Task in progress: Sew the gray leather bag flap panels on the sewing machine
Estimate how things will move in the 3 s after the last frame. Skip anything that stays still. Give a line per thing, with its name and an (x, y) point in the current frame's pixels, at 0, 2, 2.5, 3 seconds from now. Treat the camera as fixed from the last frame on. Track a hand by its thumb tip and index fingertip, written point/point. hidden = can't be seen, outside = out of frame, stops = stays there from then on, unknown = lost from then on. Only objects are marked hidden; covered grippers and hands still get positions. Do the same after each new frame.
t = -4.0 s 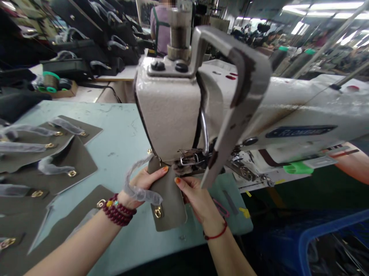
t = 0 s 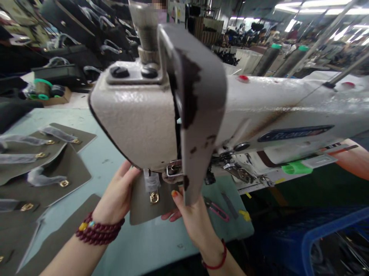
gray leather flap panel with wrapped handle: (151, 184) hidden hidden (141, 190)
right hand: (173, 190)/(169, 200) (171, 194)/(167, 200) (173, 200)/(167, 208) (184, 195)/(179, 201)

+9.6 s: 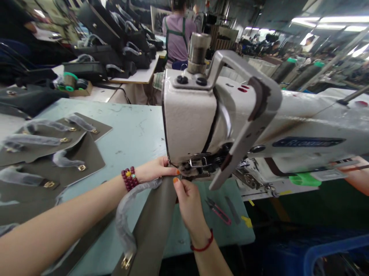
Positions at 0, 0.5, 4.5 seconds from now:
gray leather flap panel with wrapped handle: (153, 222) (176, 228) (140, 149)
gray leather flap panel with wrapped handle: (86, 242) (86, 242) (141, 254)
right hand: (177, 180)/(180, 194) (182, 181)/(188, 195) outside/(158, 245)

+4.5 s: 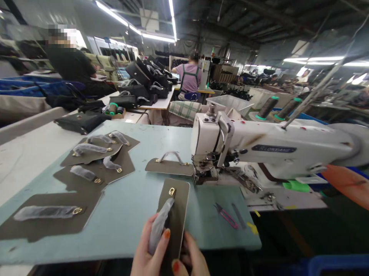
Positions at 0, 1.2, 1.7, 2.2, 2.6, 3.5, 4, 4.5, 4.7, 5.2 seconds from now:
gray leather flap panel with wrapped handle: (170, 226) (176, 173) (187, 172) (186, 172) (184, 161) (184, 167) (184, 168) (181, 157) (179, 155) (171, 166)
left hand: (164, 234)/(163, 217) (185, 184)/(184, 185) (194, 167)/(191, 165) (191, 170)/(188, 168) (194, 175)/(193, 179) (195, 177)/(192, 182) (193, 175)/(192, 179) (193, 175)/(191, 175) (193, 175)/(191, 175) (193, 174)/(192, 184)
right hand: (180, 262)/(178, 232) (188, 197)/(186, 214) (196, 177)/(191, 190) (197, 177)/(192, 189) (196, 178)/(193, 189) (196, 179)/(191, 189) (195, 176)/(189, 186) (191, 187)/(186, 196) (191, 188)/(186, 199) (195, 192)/(191, 204)

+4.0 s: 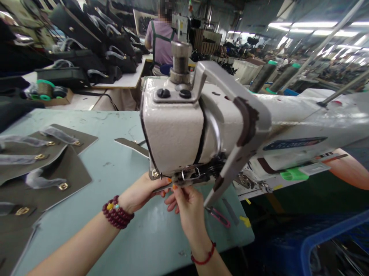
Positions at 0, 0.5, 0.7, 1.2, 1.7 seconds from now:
gray leather flap panel with wrapped handle: (158, 173) (152, 159) (149, 156) (136, 176) (138, 204)
left hand: (172, 181)/(171, 185) (172, 182)/(169, 180) (172, 182)/(169, 180) (172, 182)/(172, 193) (181, 195)/(184, 200)
right hand: (174, 183)/(169, 196) (170, 199)/(165, 212) (169, 202)/(165, 216) (175, 208)/(172, 224) (199, 205)/(196, 207)

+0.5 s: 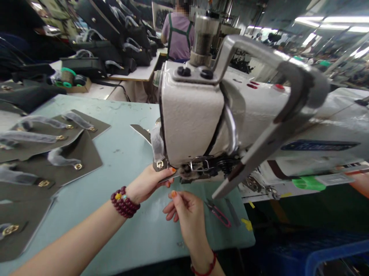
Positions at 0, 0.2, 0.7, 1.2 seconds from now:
gray leather flap panel with wrapped handle: (159, 150) (157, 146) (143, 164) (143, 191)
left hand: (177, 175)/(174, 172) (177, 174)/(174, 172) (177, 174)/(176, 185) (185, 188)/(187, 194)
right hand: (173, 191)/(167, 202) (173, 193)/(167, 206) (178, 199)/(173, 214) (201, 201)/(198, 202)

